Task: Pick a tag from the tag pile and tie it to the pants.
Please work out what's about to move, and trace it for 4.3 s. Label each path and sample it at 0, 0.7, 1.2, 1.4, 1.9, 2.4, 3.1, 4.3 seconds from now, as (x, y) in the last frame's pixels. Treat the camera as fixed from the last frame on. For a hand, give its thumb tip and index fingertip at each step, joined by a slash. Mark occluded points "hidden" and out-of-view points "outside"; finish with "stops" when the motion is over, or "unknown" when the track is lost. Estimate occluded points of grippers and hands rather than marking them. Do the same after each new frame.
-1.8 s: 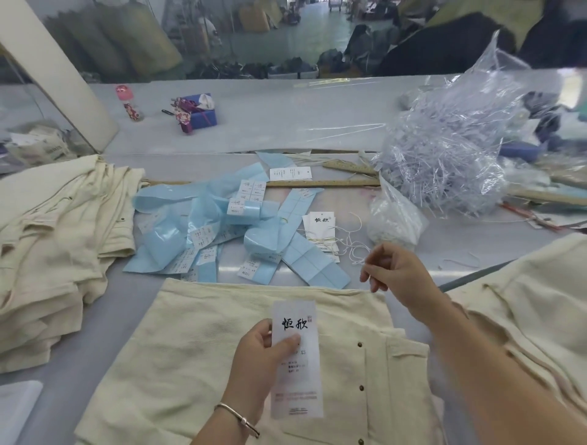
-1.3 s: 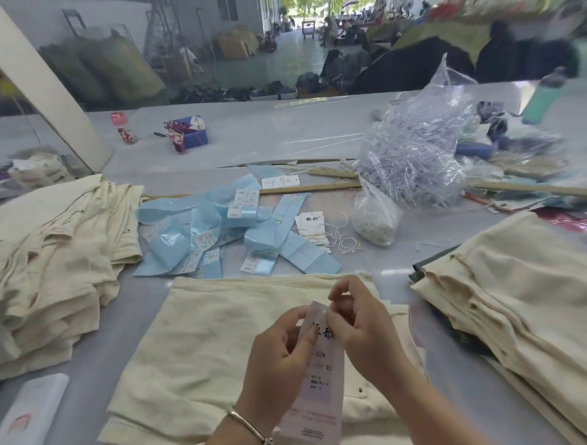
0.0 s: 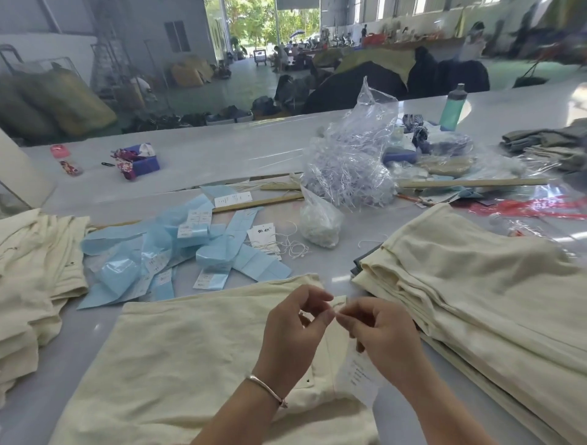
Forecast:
white hang tag with black characters: (360, 374) (369, 267) (368, 281) (365, 281) (360, 285) (345, 289) (360, 311) (353, 354)
thin white tag string: (334, 312) (333, 300) (340, 303) (335, 297) (328, 296) (314, 292) (315, 290) (332, 311)
left hand: (330, 310)/(333, 301) (337, 304)/(331, 297) (336, 299)/(333, 303) (328, 296)/(331, 297) (326, 296)/(325, 294) (298, 281)/(297, 280) (291, 278)/(290, 277) (326, 310)/(325, 307)
right hand: (340, 314)/(340, 320) (339, 302)/(337, 303) (341, 313)/(341, 308) (338, 298)/(337, 299) (335, 295)/(334, 301) (347, 289)/(338, 276) (345, 281)/(346, 271) (335, 312)/(338, 319)

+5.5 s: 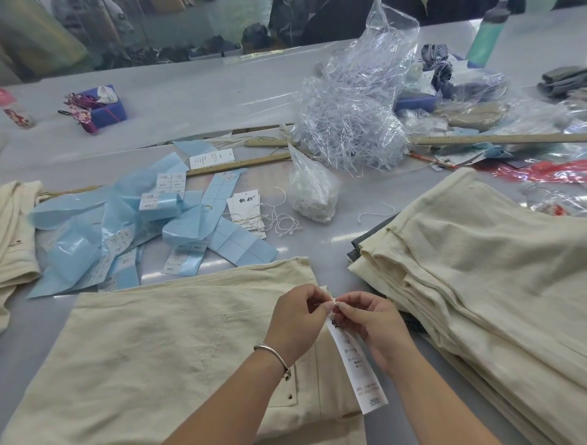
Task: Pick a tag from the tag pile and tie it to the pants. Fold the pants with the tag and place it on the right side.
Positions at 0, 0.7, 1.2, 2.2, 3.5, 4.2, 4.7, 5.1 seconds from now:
beige pants: (193, 358) (193, 358) (193, 358) (193, 358) outside outside (508, 281) (508, 281)
white hang tag with black characters: (356, 362) (360, 368) (373, 357) (354, 353) (354, 353) (354, 353) hidden hidden
thin white tag string: (333, 301) (335, 305) (336, 306) (311, 318) hidden hidden hidden hidden
left hand: (331, 302)/(332, 305) (335, 305)/(334, 307) (337, 308)/(331, 306) (146, 339)/(135, 338) (390, 259)/(378, 232) (486, 299)/(477, 285) (181, 296)/(186, 297) outside
right hand: (337, 307)/(334, 304) (339, 312)/(335, 308) (341, 314)/(339, 308) (233, 340)/(233, 298) outside outside (251, 249)/(265, 256) outside

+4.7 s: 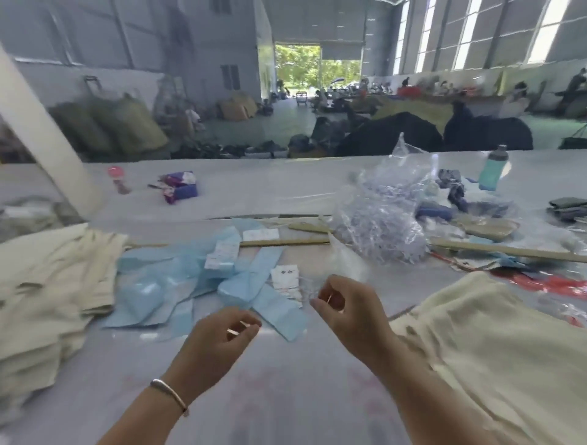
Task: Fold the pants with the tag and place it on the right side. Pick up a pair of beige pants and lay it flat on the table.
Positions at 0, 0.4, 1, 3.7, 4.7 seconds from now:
beige pants: (37, 266) (37, 266) outside hidden outside
left hand: (254, 330)/(260, 330) outside outside unknown
right hand: (311, 301)/(323, 306) (35, 300)/(37, 299) (6, 287)/(17, 288) unknown

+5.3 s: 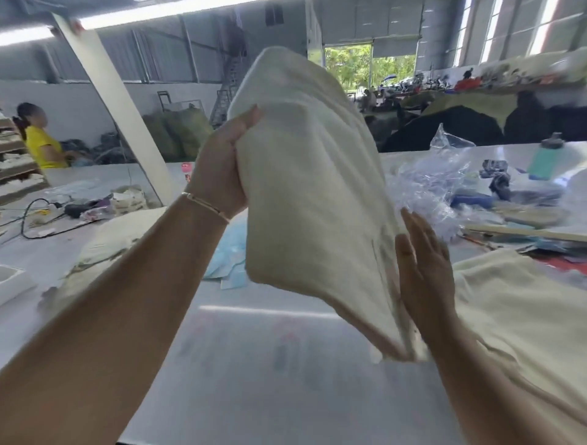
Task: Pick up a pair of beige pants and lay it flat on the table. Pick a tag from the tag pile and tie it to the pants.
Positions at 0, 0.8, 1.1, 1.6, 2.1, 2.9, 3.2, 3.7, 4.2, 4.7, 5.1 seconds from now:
beige pants: (321, 206) (281, 368) (278, 357) stops
left hand: (263, 117)/(289, 120) (170, 331)/(172, 313) (255, 345)/(259, 342) (294, 330)/(302, 331) (305, 338)/(311, 344) (310, 319)/(310, 322) (305, 313)/(306, 316) (289, 305)/(287, 316) (260, 272)/(251, 266) (276, 281)/(268, 272) (276, 280)/(269, 270)
right hand: (402, 231)/(405, 207) (283, 336)/(288, 316) (329, 341)/(347, 343) (314, 334)/(301, 320) (317, 351)/(331, 344) (327, 334)/(319, 339) (322, 325)/(312, 335) (312, 287)/(315, 292) (278, 278)/(280, 281) (280, 252)/(281, 253) (264, 238)/(268, 238)

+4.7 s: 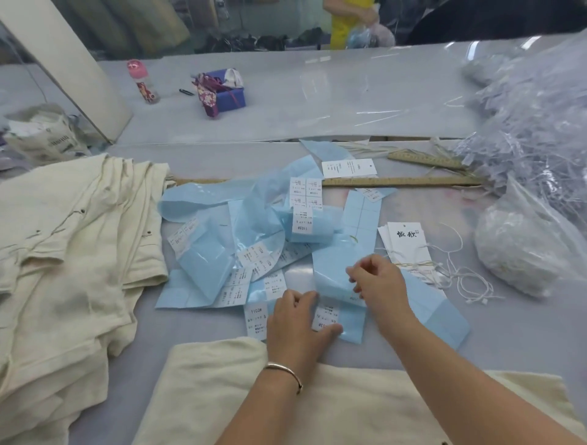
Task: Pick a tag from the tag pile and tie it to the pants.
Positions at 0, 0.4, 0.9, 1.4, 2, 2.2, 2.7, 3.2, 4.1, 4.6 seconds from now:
blue strip of sticker labels: (309, 211) (303, 212) (319, 223) (323, 265) (323, 254) (321, 254) (318, 234) stops
small white printed sticker: hidden hidden hidden (309, 303) (310, 288) (309, 286) (259, 291) (446, 416) (426, 428) (387, 278)
left hand: (341, 323)/(319, 296) (342, 322)/(320, 292) (333, 317)/(319, 297) (299, 283)/(288, 269) (319, 298)/(318, 287) (321, 299)/(318, 294) (228, 315)/(228, 297) outside/(405, 431) outside (385, 292)/(385, 291)
right hand: (349, 269)/(353, 273) (304, 227)/(312, 228) (321, 228)/(331, 228) (324, 313)/(317, 305) (328, 293)/(324, 296) (327, 289)/(322, 295) (348, 216)/(338, 244) (461, 418)/outside (536, 413)/(541, 417) (420, 246)/(418, 224)

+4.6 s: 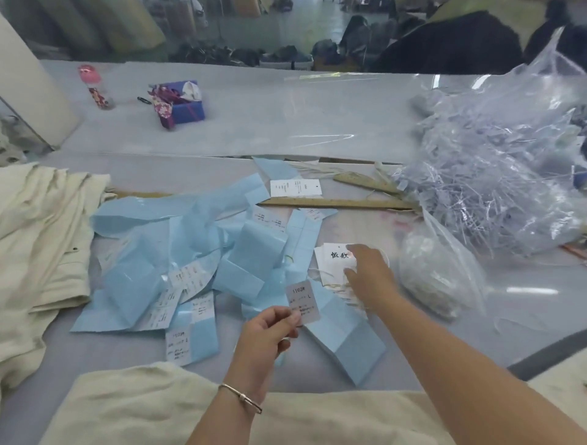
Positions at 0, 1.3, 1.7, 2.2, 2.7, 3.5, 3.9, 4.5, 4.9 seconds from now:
small white printed sticker: (303, 302) (274, 238) (258, 310) outside outside outside outside outside outside
white hang tag with black characters: (341, 266) (361, 263) (355, 439) outside outside outside outside outside outside
left hand: (300, 316)/(299, 315) (303, 312)/(268, 246) (322, 405)/(257, 318) outside outside outside outside outside outside
right hand: (348, 268)/(348, 246) (358, 220)/(359, 214) (351, 400)/(363, 380) outside outside outside outside outside outside

